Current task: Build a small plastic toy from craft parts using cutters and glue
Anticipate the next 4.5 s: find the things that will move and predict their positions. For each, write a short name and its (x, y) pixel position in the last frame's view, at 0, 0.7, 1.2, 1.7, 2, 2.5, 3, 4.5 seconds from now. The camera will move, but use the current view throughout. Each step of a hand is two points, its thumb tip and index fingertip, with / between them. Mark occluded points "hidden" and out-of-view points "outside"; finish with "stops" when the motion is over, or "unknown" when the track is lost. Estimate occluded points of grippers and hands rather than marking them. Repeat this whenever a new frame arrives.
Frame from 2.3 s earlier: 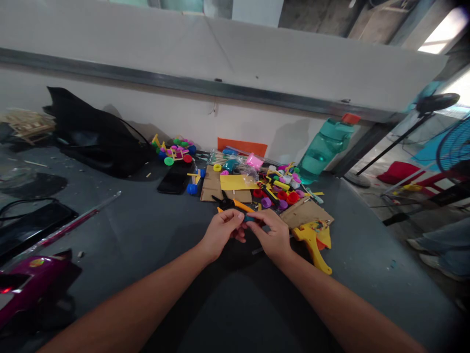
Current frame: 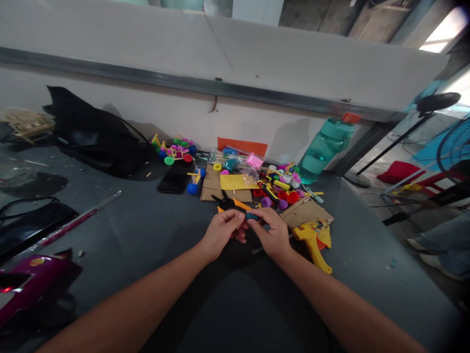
left hand: (245, 215)/(246, 222) (248, 217)/(245, 220) (247, 218)/(244, 214) (248, 218)/(246, 217) (244, 213)/(245, 217) (242, 212)/(245, 219) (241, 211)/(243, 217) (241, 212)/(242, 211)
right hand: (252, 220)/(247, 214) (251, 221)/(248, 211) (252, 219)/(249, 217) (252, 219)/(249, 217) (252, 218)/(249, 214) (252, 218)/(248, 214) (254, 218)/(252, 208) (243, 232)/(242, 205)

